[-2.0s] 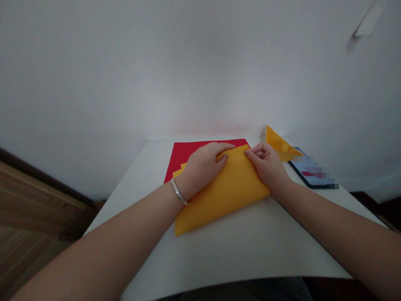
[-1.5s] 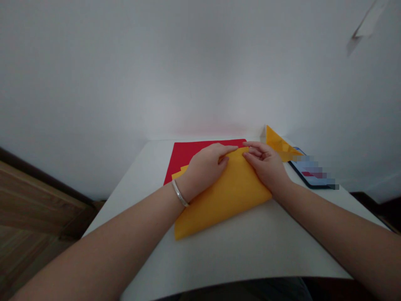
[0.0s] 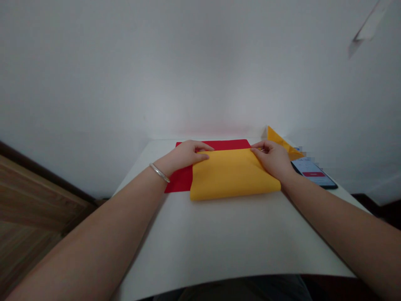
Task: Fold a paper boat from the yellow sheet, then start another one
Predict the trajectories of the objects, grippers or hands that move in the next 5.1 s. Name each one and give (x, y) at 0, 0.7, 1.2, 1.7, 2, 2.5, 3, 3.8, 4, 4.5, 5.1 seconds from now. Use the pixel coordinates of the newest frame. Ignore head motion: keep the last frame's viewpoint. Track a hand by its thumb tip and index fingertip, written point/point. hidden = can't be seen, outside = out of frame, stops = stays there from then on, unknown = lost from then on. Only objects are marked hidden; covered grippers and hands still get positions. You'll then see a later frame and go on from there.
yellow paper sheet: (231, 173) (227, 171) (227, 170) (226, 170) (226, 171) (226, 171) (223, 168) (223, 170) (224, 170) (225, 171) (226, 174)
left hand: (210, 156)/(213, 153) (200, 155)/(207, 151) (202, 155)/(208, 155) (206, 157)/(208, 157) (216, 166)/(206, 159) (221, 174)/(210, 158) (219, 171)/(217, 160) (225, 188)/(219, 157) (224, 190)/(220, 157) (214, 195)/(218, 163) (198, 198)/(210, 166)
right hand: (252, 149)/(252, 149) (250, 150)/(245, 152) (249, 151)/(242, 152) (239, 158)/(240, 154) (235, 161)/(240, 154) (233, 168)/(241, 153) (227, 173)/(226, 165) (222, 187)/(228, 166) (224, 188)/(228, 165) (235, 189)/(234, 166) (261, 187)/(251, 170)

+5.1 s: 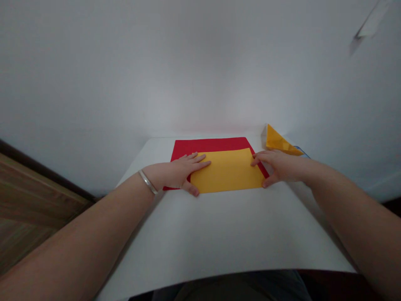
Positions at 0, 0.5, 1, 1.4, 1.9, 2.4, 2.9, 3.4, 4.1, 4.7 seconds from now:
yellow paper sheet: (226, 171) (226, 170) (222, 168) (221, 168) (225, 169) (225, 171) (224, 166) (226, 167) (227, 161) (230, 151)
left hand: (196, 196)/(209, 162) (201, 192)/(209, 163) (214, 179)/(208, 160) (215, 177)/(208, 160) (208, 193)/(212, 160) (195, 197)/(203, 159) (220, 190)/(220, 160) (222, 188)/(225, 163) (223, 186)/(224, 157) (223, 180)/(225, 146)
right hand: (262, 184)/(251, 167) (257, 185)/(253, 167) (225, 185)/(225, 161) (212, 185)/(218, 158) (245, 186)/(237, 158) (259, 189)/(243, 161) (238, 161)/(239, 148) (238, 155)/(242, 143) (244, 148)/(242, 136) (246, 142)/(251, 128)

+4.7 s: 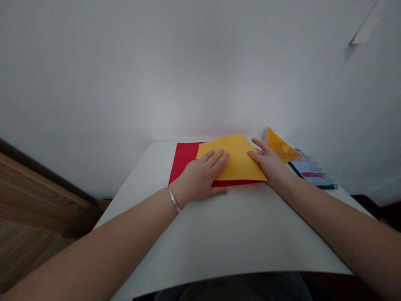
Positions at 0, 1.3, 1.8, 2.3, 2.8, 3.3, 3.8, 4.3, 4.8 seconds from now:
yellow paper sheet: (233, 160) (224, 163) (224, 173) (231, 163) (232, 165) (232, 168) stops
left hand: (227, 188)/(228, 156) (210, 164)/(208, 143) unknown
right hand: (248, 151)/(252, 137) (245, 170)/(234, 165) (245, 180)/(235, 176) (244, 165)/(239, 164) (243, 168)/(243, 170) (243, 162)/(243, 158) (244, 161)/(242, 147) (244, 163)/(243, 152) (244, 160)/(241, 153)

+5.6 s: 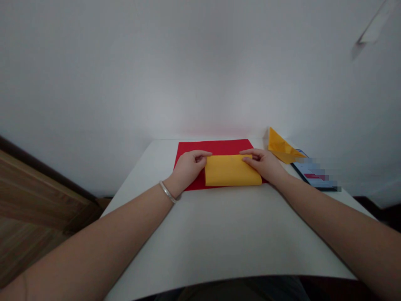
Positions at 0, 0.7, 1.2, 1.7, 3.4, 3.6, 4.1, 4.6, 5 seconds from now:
left hand: (205, 159)/(211, 155) (201, 158)/(204, 157) (203, 161)/(206, 166) (204, 168)/(210, 168) (212, 172)/(209, 170) (214, 175)/(207, 170) (216, 179)/(215, 167) (216, 181)/(216, 166) (212, 188)/(216, 166)
right hand: (242, 159)/(239, 155) (244, 158)/(246, 159) (242, 161)/(237, 162) (243, 162)/(238, 164) (242, 162)/(237, 163) (241, 164)/(237, 163) (232, 175)/(232, 169) (230, 186)/(216, 187) (232, 188)/(219, 191)

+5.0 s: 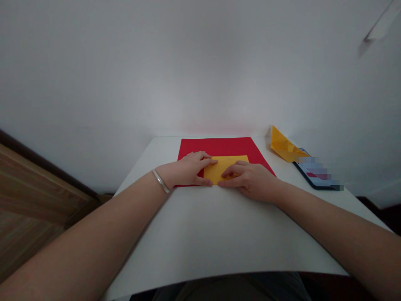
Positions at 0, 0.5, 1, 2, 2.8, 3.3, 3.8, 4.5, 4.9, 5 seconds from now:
left hand: (211, 184)/(216, 162) (207, 184)/(217, 163) (214, 177)/(216, 160) (208, 184)/(215, 162) (203, 183)/(206, 157) (205, 184)/(207, 156) (224, 179)/(206, 153) (206, 185)/(205, 155) (207, 178)/(208, 154) (210, 168)/(210, 152)
right hand: (231, 183)/(218, 186) (232, 187)/(215, 185) (227, 185)/(212, 183) (250, 190)/(240, 191) unknown

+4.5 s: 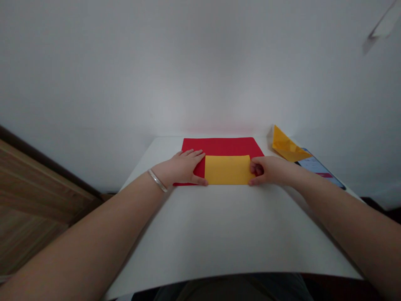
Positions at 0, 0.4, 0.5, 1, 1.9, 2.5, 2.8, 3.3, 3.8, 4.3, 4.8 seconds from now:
yellow paper sheet: (229, 170) (229, 169) (227, 168) (229, 152) (229, 152) (230, 159) (223, 153) (222, 157) (226, 160) stops
left hand: (206, 184)/(205, 155) (207, 177)/(208, 153) (209, 168)/(210, 152) (213, 153)/(214, 151) (215, 165)/(213, 166) (217, 156)/(211, 158) (205, 149)/(198, 134) (210, 158)/(215, 155) (224, 182)/(226, 169) (222, 180)/(227, 174) (218, 179)/(224, 176)
right hand: (251, 183)/(255, 174) (252, 183)/(253, 172) (250, 181)/(254, 171) (245, 161)/(250, 148) (244, 164)/(246, 159) (241, 171)/(235, 165) (241, 174)/(232, 177) (251, 169)/(252, 173) (252, 179)/(235, 169) (247, 178)/(231, 180) (239, 169)/(239, 170)

